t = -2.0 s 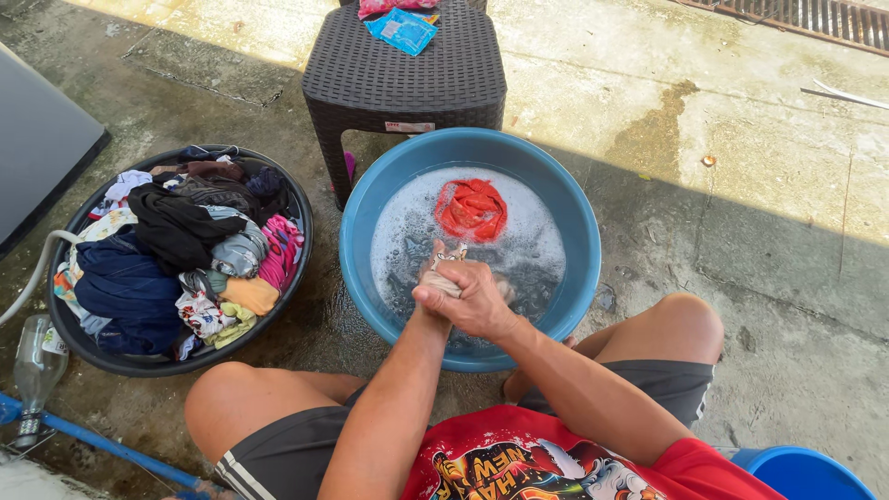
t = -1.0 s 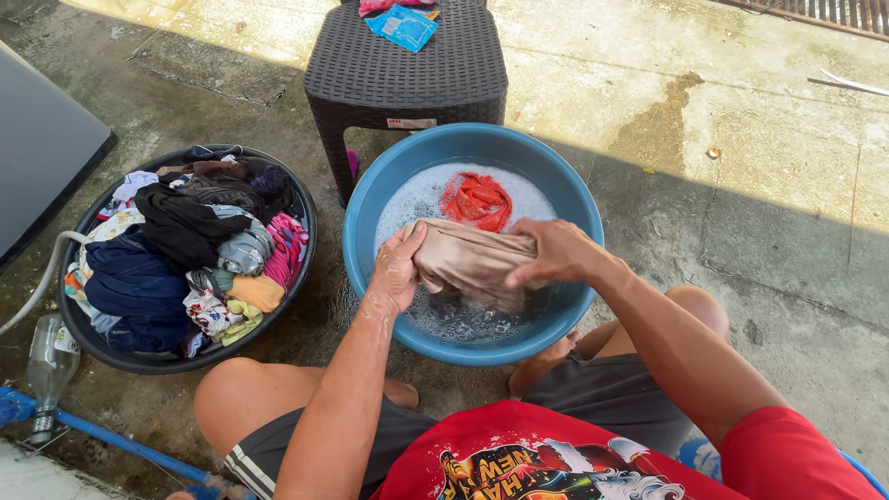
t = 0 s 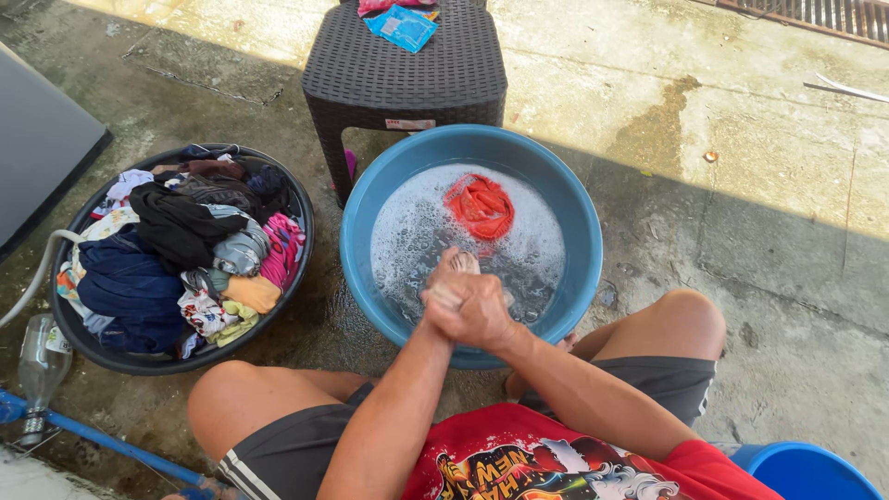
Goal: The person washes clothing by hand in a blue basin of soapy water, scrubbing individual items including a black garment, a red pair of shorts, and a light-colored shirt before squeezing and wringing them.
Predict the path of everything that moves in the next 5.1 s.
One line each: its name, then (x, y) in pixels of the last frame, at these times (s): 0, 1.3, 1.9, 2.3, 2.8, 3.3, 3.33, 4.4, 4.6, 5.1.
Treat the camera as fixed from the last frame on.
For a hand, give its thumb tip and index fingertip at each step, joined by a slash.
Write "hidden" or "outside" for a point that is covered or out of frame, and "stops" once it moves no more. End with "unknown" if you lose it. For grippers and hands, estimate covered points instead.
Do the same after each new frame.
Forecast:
beige garment: (458, 275) (478, 277) (463, 279) (461, 266) (462, 284) (472, 278) (471, 273) (451, 277) (462, 273) (469, 295)
left hand: (450, 251)/(472, 256) (474, 259)/(483, 268) (447, 309)/(431, 288) (438, 244)/(456, 251) (448, 250)/(459, 264) (469, 281)/(456, 286) (464, 273)/(456, 281) (437, 281)/(414, 261) (455, 264)/(449, 273) (452, 258)/(468, 268)
right hand: (433, 299)/(441, 295) (466, 256)/(474, 263) (509, 297)/(513, 293) (459, 246)/(445, 256) (440, 307)/(451, 313) (492, 292)/(491, 266) (484, 284)/(482, 263) (483, 276)/(489, 266) (473, 277)/(475, 268) (450, 250)/(458, 259)

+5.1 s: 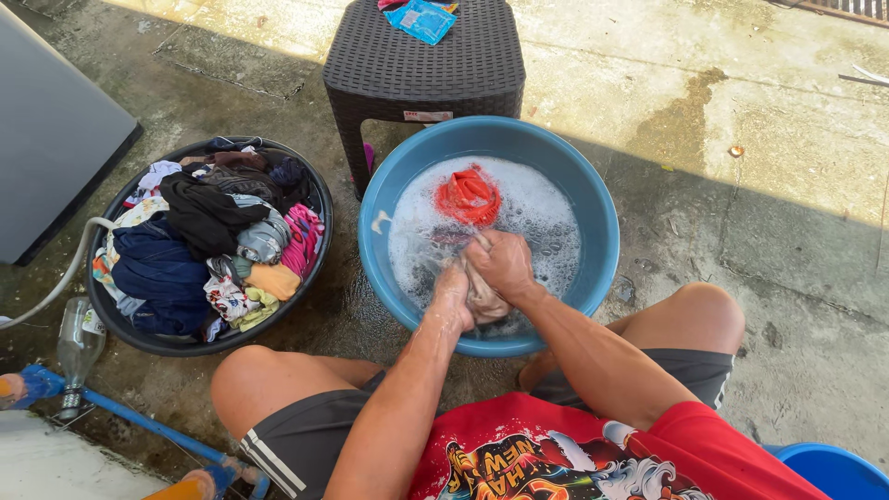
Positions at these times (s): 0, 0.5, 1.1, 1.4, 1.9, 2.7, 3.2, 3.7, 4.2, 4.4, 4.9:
beige garment: (483, 289) (462, 275) (459, 286) (465, 265) (480, 265) (493, 278) (468, 265) (439, 273) (463, 273) (458, 276) (468, 257)
left hand: (466, 252)/(482, 263) (453, 255)/(447, 249) (448, 252)/(460, 257) (446, 256)/(473, 264) (473, 261)/(473, 265) (481, 247)/(496, 251) (449, 269)/(456, 266) (450, 255)/(473, 254) (453, 247)/(467, 256) (435, 257)/(425, 260) (501, 286)/(481, 272)
right hand: (463, 244)/(472, 253) (483, 267)/(500, 261) (414, 323)/(438, 319) (442, 289)/(458, 296) (504, 267)/(511, 255) (476, 244)/(490, 250) (484, 274)/(506, 260) (434, 298)/(441, 282) (440, 302)/(462, 306) (470, 283)/(488, 273) (461, 244)/(466, 243)

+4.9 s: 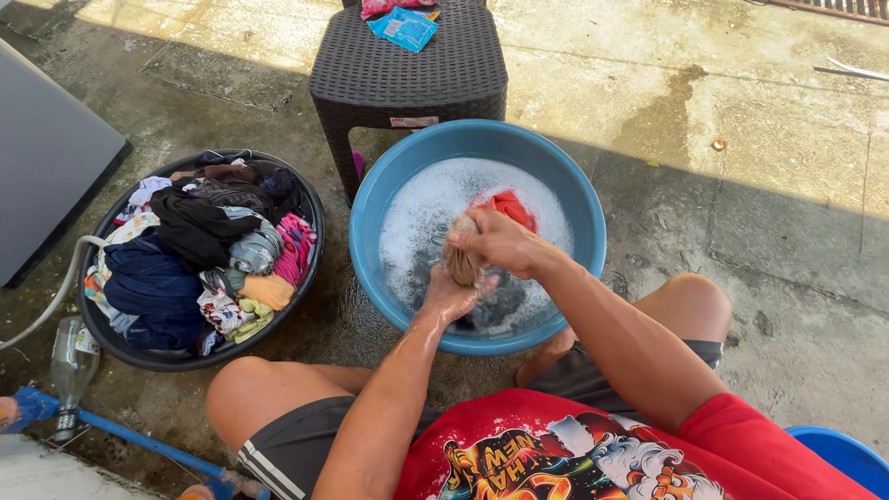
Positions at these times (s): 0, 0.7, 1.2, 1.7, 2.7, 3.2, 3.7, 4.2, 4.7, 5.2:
beige garment: (463, 254) (491, 240) (500, 216) (499, 246) (463, 248) (480, 238) (480, 189) (489, 178) (353, 168) (353, 168)
red shorts: (508, 211) (508, 211) (508, 211) (508, 211) (508, 211) (508, 211) (508, 211) (508, 211) (508, 211) (515, 239)
left hand: (496, 282)/(476, 268) (466, 254)/(459, 234) (448, 208)/(456, 214) (497, 233)/(484, 236) (467, 229)/(466, 248) (473, 223)/(471, 241) (470, 215)/(470, 208) (485, 286)/(448, 249) (469, 240)/(441, 219) (480, 257)/(488, 242)
right hand: (455, 240)/(460, 240) (512, 211)/(501, 213) (463, 231)/(475, 227) (479, 225)/(462, 243) (472, 240)/(482, 252) (506, 228)/(504, 239) (479, 197)/(496, 182) (480, 234)/(490, 193) (427, 200)/(415, 181) (526, 291)/(522, 248)

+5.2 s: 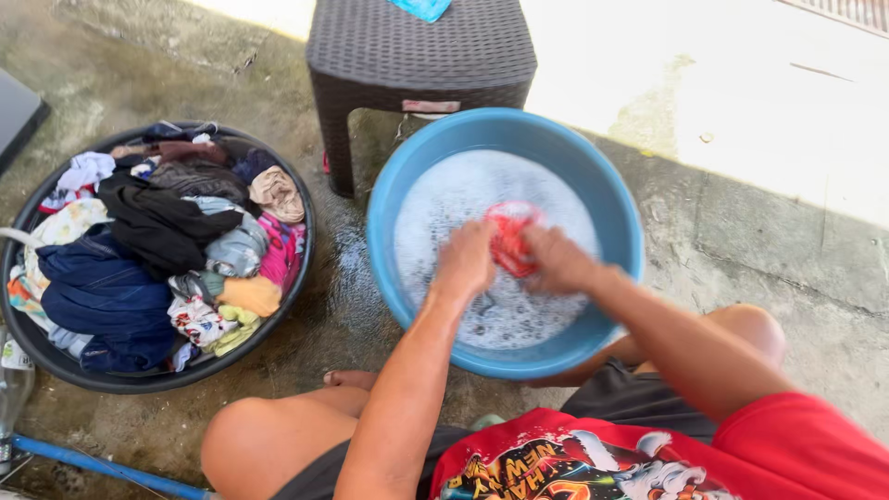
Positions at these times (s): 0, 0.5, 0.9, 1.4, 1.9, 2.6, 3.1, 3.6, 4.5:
red shorts: (511, 239) (503, 249) (490, 230) (478, 236) (479, 227) (467, 247) (493, 242) (486, 252) (470, 259)
left hand: (482, 254)/(489, 237) (475, 267)/(460, 259) (495, 232)/(495, 216) (463, 211)/(475, 204) (444, 223)/(450, 201) (443, 232)/(460, 212) (405, 221)/(427, 216) (463, 255)/(462, 255) (485, 252)/(485, 250)
right hand: (532, 285)/(525, 241) (517, 243)/(524, 236) (466, 177)/(474, 173) (505, 216)/(493, 209) (538, 189)/(537, 184) (500, 239)/(488, 229) (526, 194)/(519, 195) (518, 260)/(534, 253) (502, 248)/(488, 238)

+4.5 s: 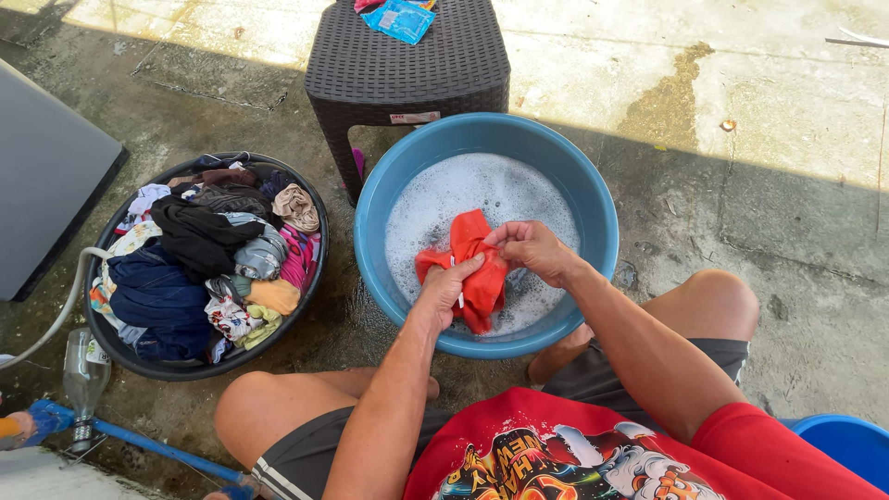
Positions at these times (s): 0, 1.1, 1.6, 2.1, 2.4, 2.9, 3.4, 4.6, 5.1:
red shorts: (469, 267) (453, 277) (451, 277) (452, 269) (451, 269) (457, 273) (452, 273) (463, 268) (462, 268)
left hand: (484, 259)/(484, 257) (476, 265)/(474, 262) (471, 266)/(467, 259) (467, 266)/(468, 255) (465, 269)/(470, 259) (468, 267)/(469, 256) (458, 263)/(460, 254) (468, 274)/(471, 252) (470, 279)/(473, 248)
right hand: (501, 255)/(488, 244) (480, 268)/(480, 263) (543, 238)/(537, 232) (486, 262)/(487, 250) (487, 270)/(487, 249) (492, 263)/(486, 254) (494, 241)/(489, 245) (487, 255)/(485, 250) (495, 265)/(482, 251)

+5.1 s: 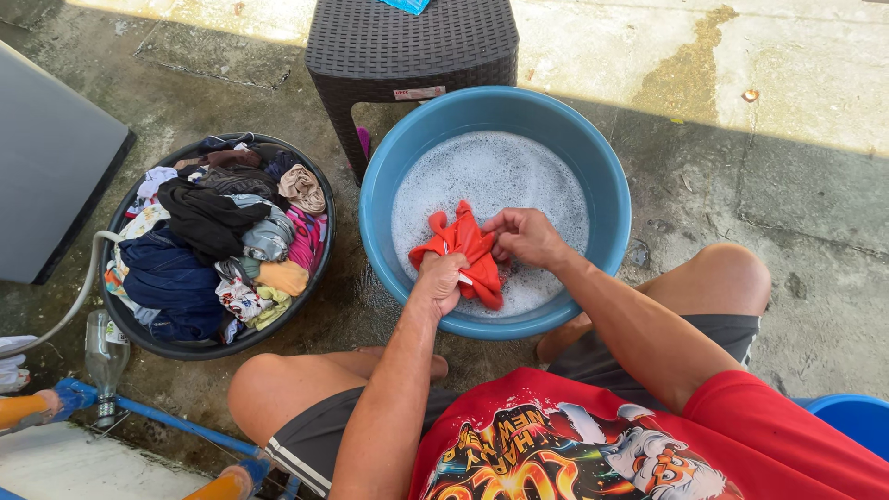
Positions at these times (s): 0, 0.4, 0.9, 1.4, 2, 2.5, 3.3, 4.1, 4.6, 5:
red shorts: (463, 251) (464, 253) (444, 248) (445, 251) (457, 251) (459, 249) (468, 252) stops
left hand: (470, 263)/(474, 231) (470, 265)/(477, 235) (467, 261)/(466, 235) (467, 259)/(469, 238) (468, 264)/(463, 232) (459, 257)/(459, 258) (478, 273)/(483, 251) (475, 281)/(484, 242) (477, 277)/(484, 246) (476, 274)/(481, 244)
right hand: (496, 248)/(483, 234) (514, 228)/(504, 221) (461, 260)/(455, 252) (462, 246)/(448, 222) (532, 180)/(521, 193) (483, 203)/(485, 195) (503, 237)/(499, 233) (507, 227)/(502, 233) (511, 228)/(503, 229) (489, 244)/(487, 246)

